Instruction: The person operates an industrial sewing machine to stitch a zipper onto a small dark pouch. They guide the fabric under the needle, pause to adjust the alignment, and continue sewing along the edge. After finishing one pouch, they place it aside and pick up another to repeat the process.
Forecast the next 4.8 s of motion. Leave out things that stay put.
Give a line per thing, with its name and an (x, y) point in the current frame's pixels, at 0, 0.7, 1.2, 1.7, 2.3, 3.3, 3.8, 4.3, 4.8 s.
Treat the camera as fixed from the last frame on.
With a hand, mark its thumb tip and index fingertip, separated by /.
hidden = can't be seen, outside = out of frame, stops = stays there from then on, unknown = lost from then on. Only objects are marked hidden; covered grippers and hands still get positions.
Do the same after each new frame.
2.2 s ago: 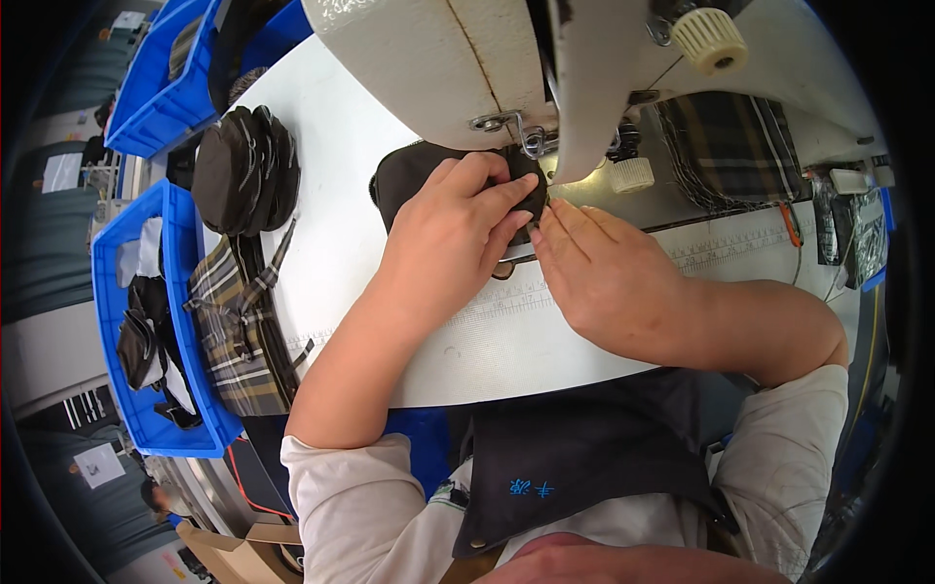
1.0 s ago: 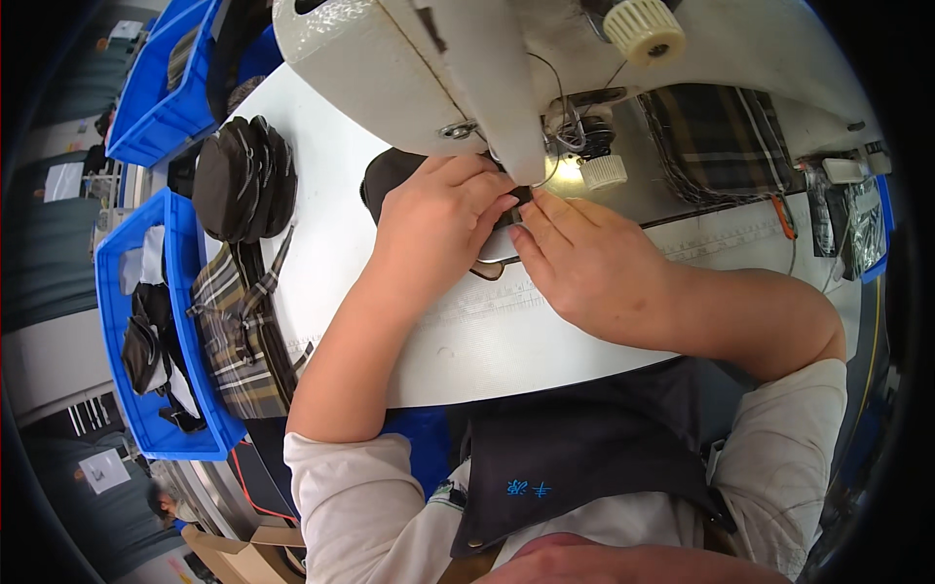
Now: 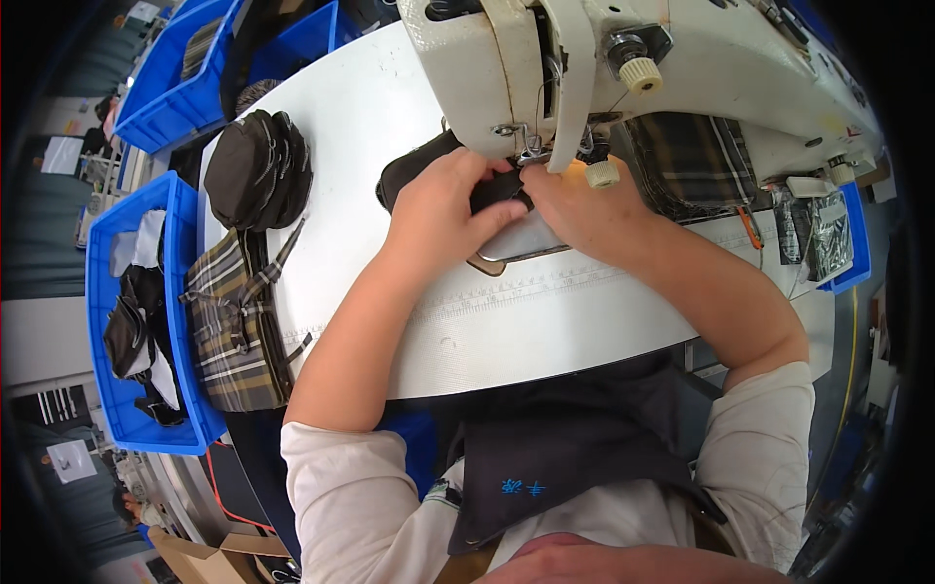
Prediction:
small dark zippered pouch: (447, 178) (441, 173) (440, 180) (447, 177) (443, 193) (440, 195) (438, 197) (440, 194) (440, 189)
left hand: (504, 202)/(494, 174) (511, 190)/(507, 165) (497, 194)/(495, 174) (501, 188)/(504, 170) (492, 204)/(498, 189) (499, 193)/(499, 176) (493, 192)/(497, 178) (495, 189)/(495, 176) (496, 182)/(493, 172)
right hand: (538, 194)/(536, 186) (533, 187)/(534, 184) (525, 193)/(524, 182) (536, 193)/(526, 181) (550, 250)/(522, 218) (551, 242)/(527, 212) (548, 242)/(516, 207) (543, 243)/(505, 213) (546, 234)/(526, 211)

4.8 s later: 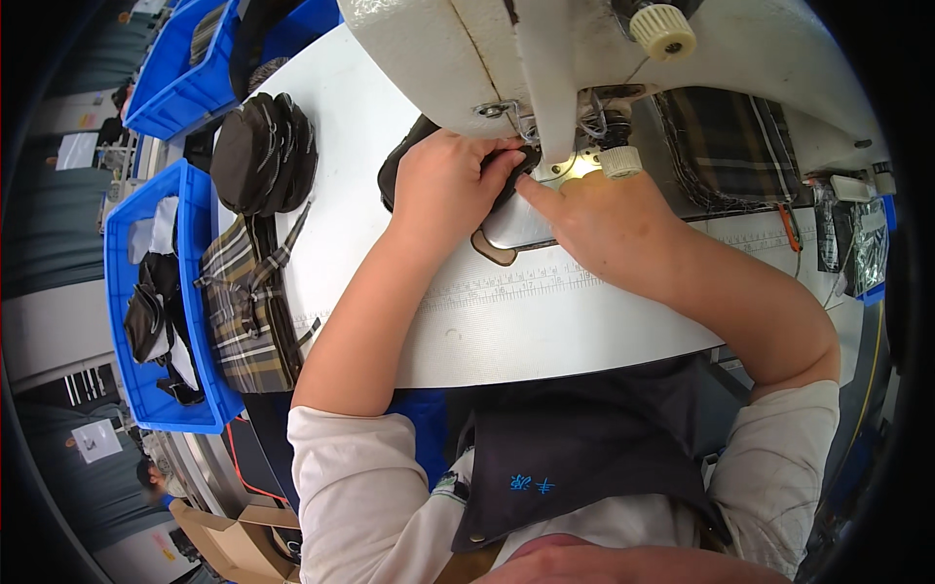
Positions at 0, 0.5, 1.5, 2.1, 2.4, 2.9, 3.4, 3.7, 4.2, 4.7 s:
small dark zippered pouch: (453, 166) (455, 176) (465, 194) (474, 188) (474, 198) (479, 206) (482, 201) (480, 195) (481, 209) (483, 207)
left hand: (514, 159)/(511, 147) (510, 209)/(507, 158) (504, 210)/(533, 177) (518, 209)/(530, 176) (515, 193)/(527, 166) (523, 192)/(528, 166) (521, 257)/(533, 186) (504, 247)/(533, 192) (510, 246)/(536, 206) (520, 244)/(543, 203)
right hand: (569, 217)/(547, 191) (569, 217)/(550, 193) (570, 236)/(552, 217) (573, 241)/(556, 209) (575, 234)/(560, 204) (583, 230)/(572, 213) (583, 233)/(574, 219) (567, 282)/(547, 249) (571, 289)/(555, 251) (574, 292)/(563, 259)

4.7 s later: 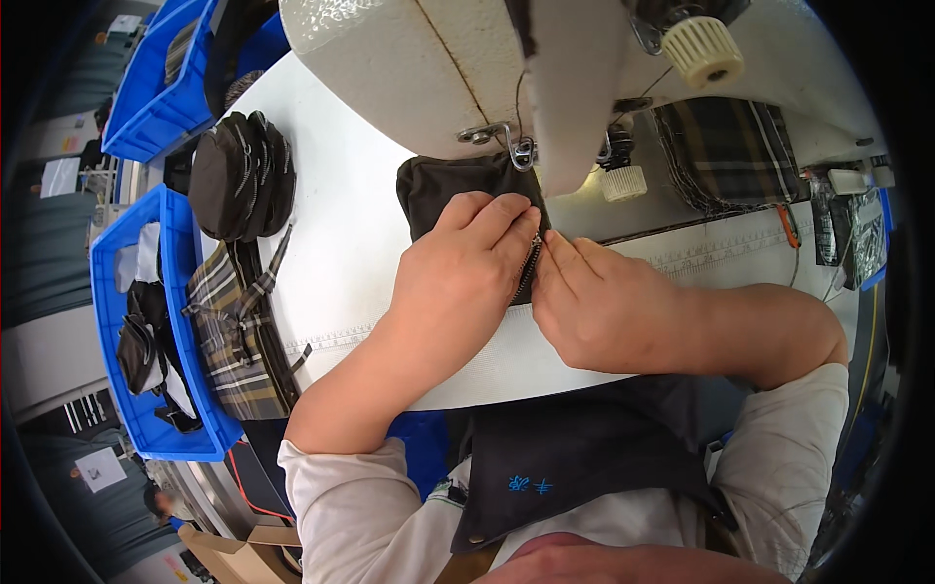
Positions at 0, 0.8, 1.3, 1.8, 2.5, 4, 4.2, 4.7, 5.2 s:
small dark zippered pouch: (470, 222) (466, 189) (465, 201) (465, 199) (462, 193) (446, 174) (442, 174) stops
left hand: (510, 258)/(533, 214) (505, 211)/(511, 161) (498, 231)/(521, 190) (495, 230)/(521, 199) (511, 232)/(529, 194) (503, 211)/(525, 179) (505, 208)/(524, 175) (497, 208)/(521, 182) (507, 200)/(521, 169)
right hand: (569, 304)/(556, 271) (564, 267)/(549, 231) (557, 262)/(551, 237) (562, 267)/(563, 249) (570, 270)/(564, 248) (565, 246)/(546, 222) (566, 245)/(532, 209) (556, 242)/(547, 222) (562, 230)/(550, 213)

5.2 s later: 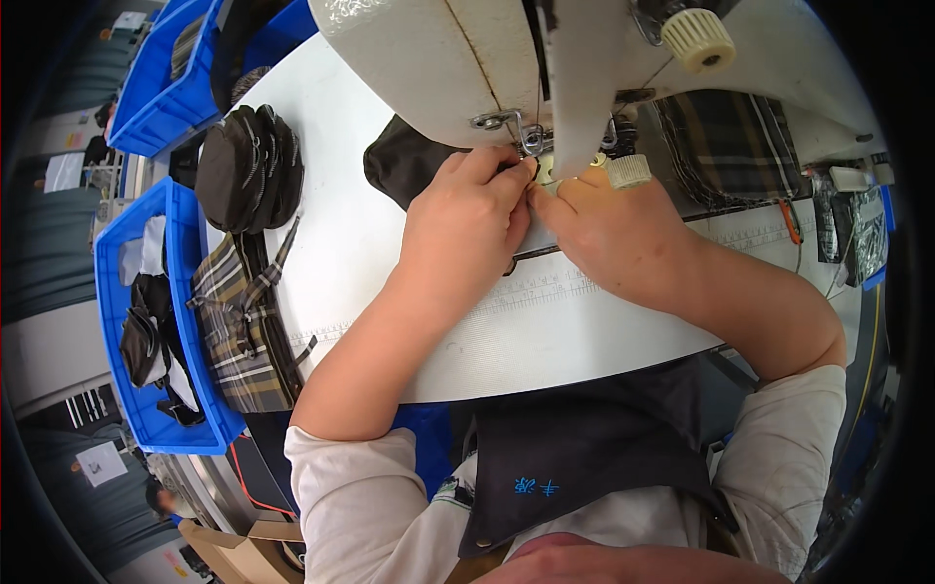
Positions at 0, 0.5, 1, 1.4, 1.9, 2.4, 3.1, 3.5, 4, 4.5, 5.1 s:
small dark zippered pouch: (444, 171) (447, 164) (453, 174) (449, 186) (448, 183) (447, 190) (451, 192) (450, 196) (455, 203) (459, 208) (465, 205)
left hand: (514, 194)/(528, 164) (483, 190)/(514, 164) (474, 196)/(504, 186) (489, 220)/(515, 186) (500, 190)/(514, 161) (509, 196)/(526, 173) (510, 206)/(530, 177) (510, 192)/(527, 170) (513, 207)/(527, 189) (507, 218)/(530, 192) (517, 218)/(535, 185)
right hand: (568, 224)/(556, 207) (571, 226)/(541, 205) (560, 231)/(533, 209) (555, 233)/(536, 211) (556, 245)/(524, 206) (561, 251)/(528, 213) (557, 253)/(546, 228) (560, 260)/(536, 227) (557, 262)/(539, 225) (559, 263)/(542, 225) (580, 259)/(560, 231)

